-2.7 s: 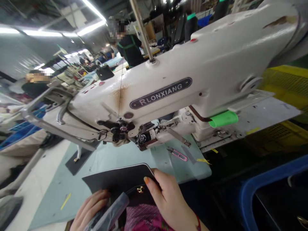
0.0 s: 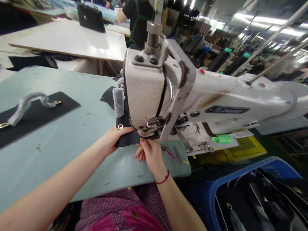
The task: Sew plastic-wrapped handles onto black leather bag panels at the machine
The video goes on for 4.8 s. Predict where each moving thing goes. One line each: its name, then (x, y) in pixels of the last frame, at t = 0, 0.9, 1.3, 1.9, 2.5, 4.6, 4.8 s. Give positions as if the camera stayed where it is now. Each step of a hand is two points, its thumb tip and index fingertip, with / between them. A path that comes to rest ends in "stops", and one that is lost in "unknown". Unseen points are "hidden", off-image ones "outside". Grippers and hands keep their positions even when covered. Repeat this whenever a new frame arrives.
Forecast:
black leather panel with plastic-wrapped handle: (126, 127) (125, 128) (124, 125) (116, 125) (104, 150) (99, 151) (108, 150)
left hand: (135, 129)/(135, 127) (134, 133)/(133, 133) (133, 131)/(132, 131) (131, 137)/(130, 136) (145, 169)/(149, 163) unknown
right hand: (142, 138)/(136, 147) (140, 139)/(135, 150) (139, 136)/(131, 146) (139, 137)/(135, 149) (161, 145)/(158, 147) (144, 148)/(139, 147) (141, 147)/(136, 142)

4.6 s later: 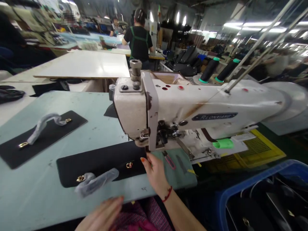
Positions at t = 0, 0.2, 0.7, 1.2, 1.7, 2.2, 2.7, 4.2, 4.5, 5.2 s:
black leather panel with plastic-wrapped handle: (102, 164) (109, 163) (101, 172) (104, 167) (108, 161) (103, 164) (103, 165) (95, 161) (97, 158) (110, 155)
right hand: (144, 159)/(140, 158) (141, 157)/(136, 153) (143, 157)/(146, 168) (143, 151)/(147, 163) (143, 171)/(136, 174) (143, 169)/(141, 178) (141, 171)/(138, 178) (143, 163)/(140, 179) (142, 157)/(141, 171) (141, 146)/(138, 157)

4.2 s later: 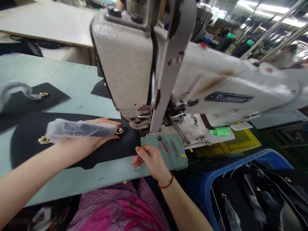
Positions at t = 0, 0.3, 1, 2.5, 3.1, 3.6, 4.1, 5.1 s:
black leather panel with plastic-wrapped handle: (79, 141) (82, 138) (99, 136) (98, 138) (96, 137) (95, 139) (104, 158) (100, 177)
left hand: (116, 134)/(119, 129) (115, 129)/(114, 125) unknown
right hand: (137, 146)/(134, 161) (137, 140)/(135, 154) (136, 128)/(132, 140) (137, 133)/(136, 140) (139, 157)/(135, 159) (139, 158)/(135, 161) (139, 158)/(136, 163) (131, 133)/(134, 146)

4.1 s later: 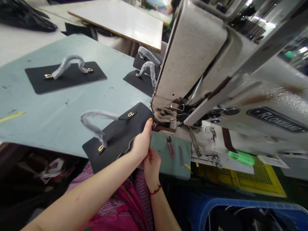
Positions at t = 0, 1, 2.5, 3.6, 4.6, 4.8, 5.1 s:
black leather panel with plastic-wrapped handle: (118, 138) (113, 152) (133, 171) (135, 153) (135, 139) stops
left hand: (152, 120)/(151, 131) (151, 122)/(157, 115) (142, 145)/(139, 138) (147, 128)/(145, 124) (150, 114)/(148, 112) (150, 115)/(149, 112) (149, 119)/(150, 118)
right hand: (146, 151)/(141, 154) (148, 124)/(146, 137) (144, 155)/(142, 163) (149, 135)/(145, 141) (152, 125)/(150, 137) (156, 124)/(152, 134) (157, 124)/(152, 134)

